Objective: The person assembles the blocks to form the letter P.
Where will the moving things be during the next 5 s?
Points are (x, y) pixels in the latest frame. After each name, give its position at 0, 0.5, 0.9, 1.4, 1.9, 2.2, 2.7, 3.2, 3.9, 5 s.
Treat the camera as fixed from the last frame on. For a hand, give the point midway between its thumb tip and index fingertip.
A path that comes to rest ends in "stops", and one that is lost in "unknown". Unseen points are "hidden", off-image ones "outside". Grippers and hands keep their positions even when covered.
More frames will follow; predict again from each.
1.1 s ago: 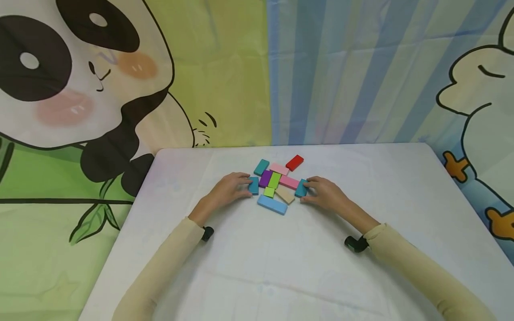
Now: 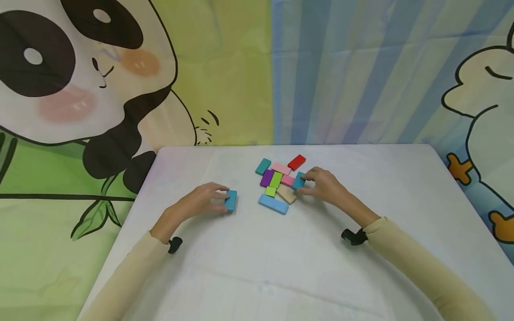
cyan-blue block: (231, 201) (197, 226) (194, 228) stops
cyan-blue block: (299, 181) (246, 190) (215, 200) (201, 208) stops
long light blue block: (274, 204) (274, 204) (274, 204) (274, 204) (274, 204) (274, 204) (274, 204) (274, 204) (267, 211) (208, 190)
left hand: (225, 205) (190, 232) (185, 234) (185, 235) (185, 234) (187, 230) (191, 223) stops
right hand: (297, 186) (244, 195) (213, 206) (198, 211) (198, 212) (199, 213) (208, 202) (270, 210) (266, 221) (205, 192)

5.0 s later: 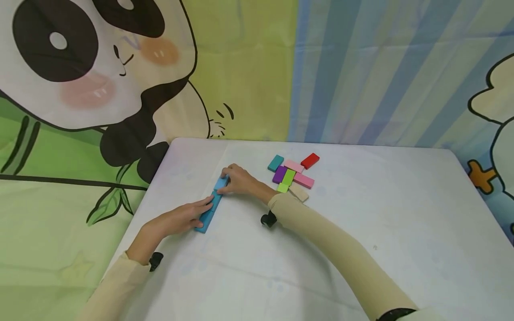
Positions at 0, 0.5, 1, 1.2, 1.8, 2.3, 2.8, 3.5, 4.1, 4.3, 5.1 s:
bright pink block: (304, 180) (304, 180) (304, 180) (304, 180) (300, 178) (304, 184) (298, 173) (230, 163) stops
left hand: (204, 216) (204, 217) (207, 208) (211, 207) stops
right hand: (217, 187) (218, 186) (221, 183) (225, 182) (297, 184) (302, 188) (294, 177) (226, 165) (228, 169) (230, 169) (252, 162)

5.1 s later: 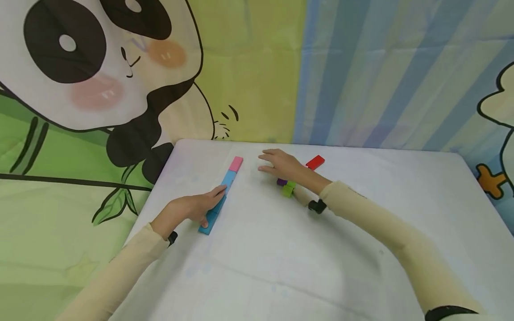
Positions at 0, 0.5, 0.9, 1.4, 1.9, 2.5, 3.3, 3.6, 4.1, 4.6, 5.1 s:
red block: (316, 162) (314, 164) (313, 161) (311, 150) (277, 153) (242, 149) stops
right hand: (257, 164) (311, 169) (310, 169) (309, 156) (274, 158) (238, 151) (239, 156) (239, 157) (256, 182) (297, 198) (297, 199)

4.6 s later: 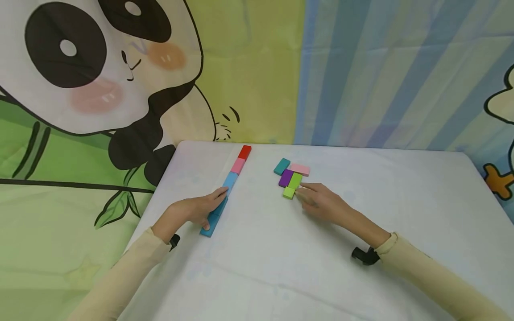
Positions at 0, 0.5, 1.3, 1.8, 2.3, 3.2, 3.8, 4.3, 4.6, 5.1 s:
natural wood block: (301, 196) (303, 197) (301, 177) (259, 154) stops
pale pink block: (300, 169) (300, 169) (300, 169) (300, 169) (300, 169) (300, 169) (300, 169) (294, 168) (298, 168) (270, 161)
right hand: (299, 200) (299, 200) (295, 177) (256, 154) (253, 154) (253, 154) (256, 148) (293, 167) (296, 167) (263, 159)

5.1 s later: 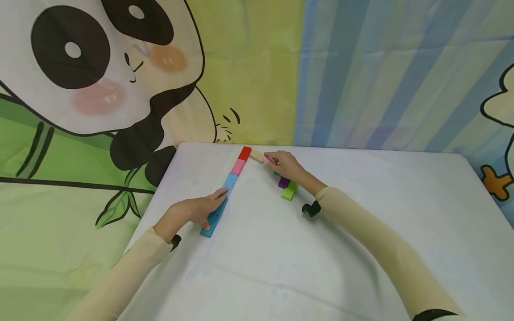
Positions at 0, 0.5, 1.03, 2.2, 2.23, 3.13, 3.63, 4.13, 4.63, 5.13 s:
teal block: (288, 166) (293, 165) (296, 165) (298, 165) (298, 165) (295, 168) (296, 168) (274, 181) (278, 182) (282, 184)
purple block: (284, 183) (284, 183) (284, 183) (284, 183) (284, 183) (284, 183) (284, 183) (296, 178) (305, 175) (307, 175)
lime green rectangular block: (298, 184) (298, 184) (298, 184) (298, 184) (298, 184) (298, 184) (298, 184) (304, 183) (311, 182) (310, 183)
right hand: (263, 160) (270, 168) (266, 168) (267, 170) (267, 170) (296, 170) (292, 171) (268, 181) (274, 182) (278, 185)

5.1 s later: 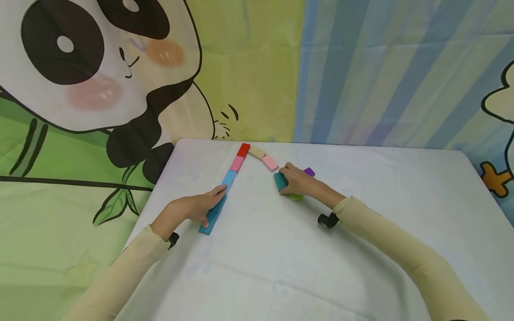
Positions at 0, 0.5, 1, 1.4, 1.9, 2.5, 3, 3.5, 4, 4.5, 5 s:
purple block: (309, 172) (309, 172) (309, 172) (309, 172) (302, 175) (288, 171) (262, 195) stops
lime green rectangular block: (310, 181) (309, 183) (309, 184) (309, 184) (309, 184) (309, 184) (309, 184) (309, 184) (309, 184) (310, 184) (289, 175)
right hand: (277, 182) (273, 181) (273, 180) (292, 172) (304, 175) (287, 175) (260, 197) (260, 194) (285, 177) (310, 186) (287, 179)

